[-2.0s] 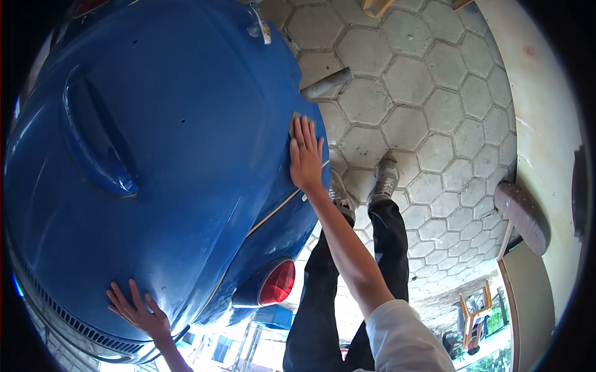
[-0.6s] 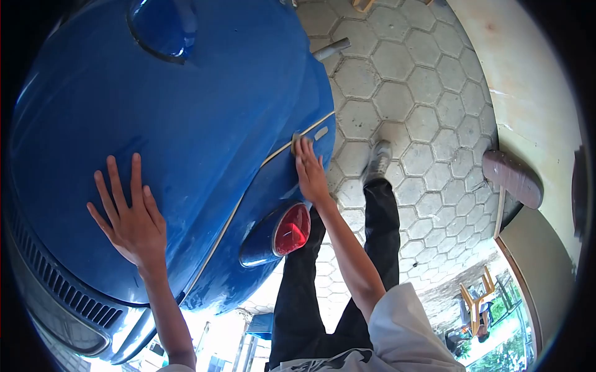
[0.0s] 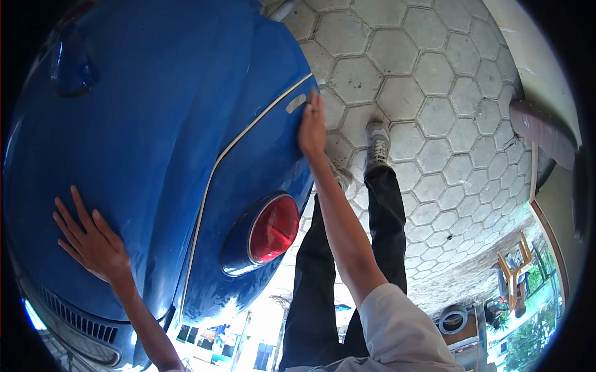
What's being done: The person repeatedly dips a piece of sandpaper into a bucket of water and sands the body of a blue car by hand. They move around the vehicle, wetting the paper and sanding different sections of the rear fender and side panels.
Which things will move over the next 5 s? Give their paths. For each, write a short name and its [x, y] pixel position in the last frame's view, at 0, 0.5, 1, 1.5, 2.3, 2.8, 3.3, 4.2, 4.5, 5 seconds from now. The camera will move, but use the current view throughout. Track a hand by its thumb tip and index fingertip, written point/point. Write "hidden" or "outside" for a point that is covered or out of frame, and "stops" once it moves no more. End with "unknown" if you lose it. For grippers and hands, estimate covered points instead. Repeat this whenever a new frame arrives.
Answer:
grey piece of sandpaper: [314, 96] [297, 97] [321, 123] [316, 134] [289, 173] [274, 230] [255, 241] [252, 268] [256, 263] [259, 217]
left hand: [96, 213]/[76, 187] [96, 212]/[75, 186] [98, 211]/[76, 185] [97, 211]/[76, 187] [269, 262]/[247, 235] [269, 265]/[242, 239] [267, 263]/[240, 235] [270, 262]/[242, 238] [272, 264]/[244, 234] [268, 266]/[237, 235]
right hand: [306, 111]/[310, 95] [296, 112]/[300, 93] [319, 130]/[321, 117] [308, 150]/[310, 131] [296, 194]/[287, 173] [285, 248]/[277, 223] [263, 262]/[259, 238] [241, 273]/[245, 251] [245, 268]/[248, 243] [258, 227]/[259, 208]

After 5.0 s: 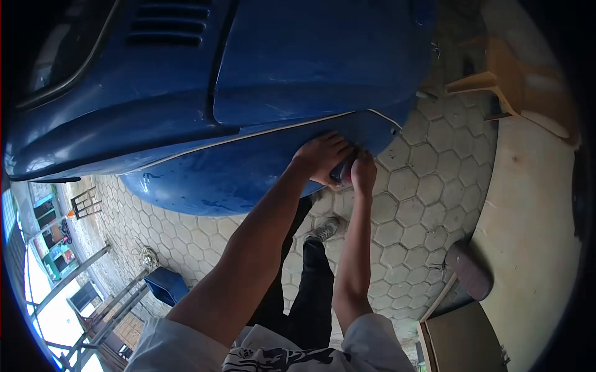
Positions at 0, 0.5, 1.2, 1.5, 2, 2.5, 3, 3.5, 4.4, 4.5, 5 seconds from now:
grey piece of sandpaper: [357, 153] [348, 187] [341, 188] [347, 184] [348, 177] [343, 186] [346, 183] [344, 180] [355, 168] [354, 156] [353, 155]
left hand: [335, 184]/[351, 147] [337, 185]/[352, 147] [336, 186]/[352, 147] [337, 186]/[353, 147] [346, 164]/[351, 148] [344, 162]/[351, 148] [345, 162]/[351, 148] [344, 161]/[351, 148] [341, 163]/[350, 148] [338, 164]/[349, 145] [342, 160]/[349, 145]
right hand: [355, 157]/[357, 150] [368, 173]/[367, 162] [360, 189]/[347, 177] [372, 186]/[352, 170] [373, 185]/[354, 166] [374, 177]/[364, 164] [369, 178]/[358, 165] [326, 181]/[344, 181] [342, 176]/[357, 164] [345, 166]/[357, 157] [366, 154]/[363, 152]

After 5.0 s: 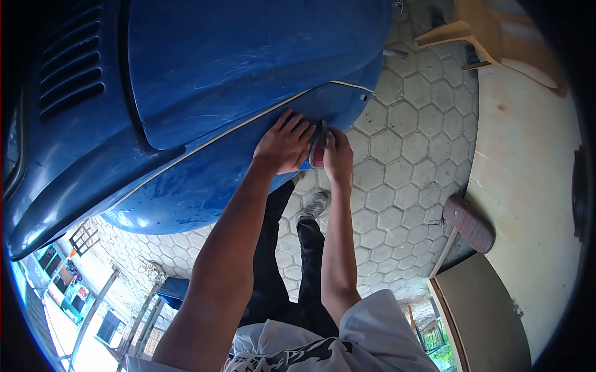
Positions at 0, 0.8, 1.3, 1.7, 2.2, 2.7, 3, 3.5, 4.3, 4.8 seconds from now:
grey piece of sandpaper: [320, 135] [340, 131] [338, 132] [341, 129] [336, 142] [339, 137] [340, 134] [344, 129] [281, 133] [140, 220]
left hand: [307, 145]/[312, 127] [307, 144]/[316, 128] [308, 145]/[317, 129] [311, 144]/[319, 128] [309, 146]/[317, 130] [313, 147]/[319, 131] [311, 145]/[317, 129] [311, 143]/[319, 127] [253, 194]/[253, 179] [108, 227]/[101, 220]
right hand: [334, 132]/[331, 129] [326, 142]/[335, 130] [330, 137]/[344, 126] [332, 139]/[343, 127] [333, 149]/[340, 143] [334, 148]/[324, 141] [339, 145]/[341, 138] [358, 116]/[354, 106] [280, 144]/[284, 117] [155, 240]/[140, 231]

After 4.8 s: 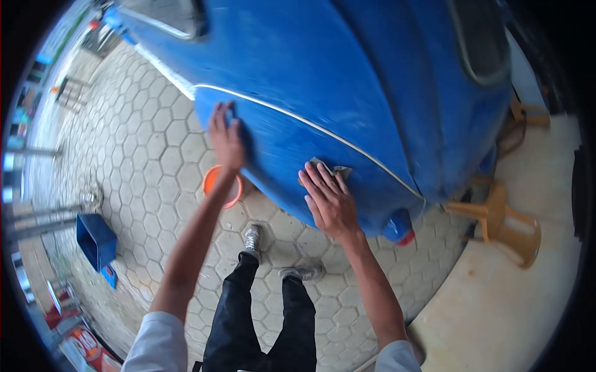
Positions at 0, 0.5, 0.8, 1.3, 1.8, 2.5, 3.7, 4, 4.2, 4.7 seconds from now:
grey piece of sandpaper: [332, 170] [232, 109] [233, 106] [213, 122] [212, 124] [200, 90] [220, 103] [208, 101] [219, 118] [207, 128]
left hand: [235, 119]/[229, 103] [230, 125]/[226, 107] [228, 113]/[228, 114] [216, 124]/[204, 116] [221, 125]/[207, 119] [211, 95]/[200, 91] [222, 110]/[219, 90] [201, 105]/[201, 94] [218, 130]/[214, 112] [217, 132]/[209, 131]
right hand: [312, 197]/[305, 174] [236, 128]/[228, 115] [243, 128]/[235, 112] [241, 129]/[238, 116] [243, 124]/[240, 113] [247, 127]/[245, 115] [249, 124]/[246, 114] stops

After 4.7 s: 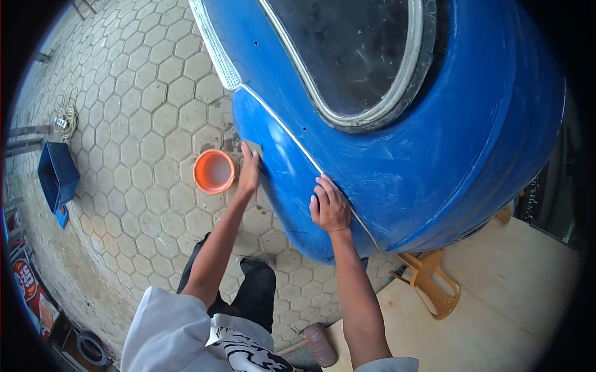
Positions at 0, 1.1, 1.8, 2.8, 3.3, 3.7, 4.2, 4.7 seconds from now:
grey piece of sandpaper: [253, 151] [262, 183] [247, 226] [194, 307] [137, 281] [177, 225] [213, 174] [214, 174]
left hand: [266, 165]/[252, 152] [248, 154]/[257, 151] [251, 230]/[242, 226] [188, 317]/[192, 301] [127, 273]/[131, 267] [143, 187]/[148, 184] [203, 142]/[205, 142] [189, 157]/[188, 158]

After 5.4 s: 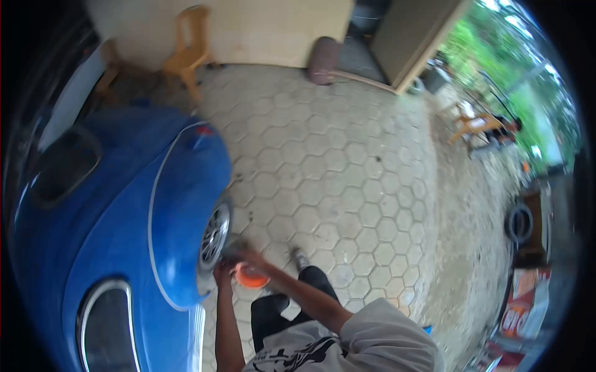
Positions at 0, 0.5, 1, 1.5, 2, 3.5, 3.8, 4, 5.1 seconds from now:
grey piece of sandpaper: [234, 250] [212, 192] [213, 160] [199, 159] [172, 153] [180, 178] [180, 175] [176, 155] [169, 167]
left hand: [229, 263]/[227, 259] [174, 221]/[171, 215] [171, 177]/[172, 169] [170, 177]/[170, 169] [168, 187]/[162, 177] stops
right hand: [240, 258]/[234, 252] [208, 196]/[211, 191] [207, 159]/[213, 160] [194, 166]/[199, 161] [174, 171]/[167, 167] [178, 176]/[171, 173] [176, 171]/[171, 167] [172, 156]/[172, 149] [164, 164]/[166, 155]

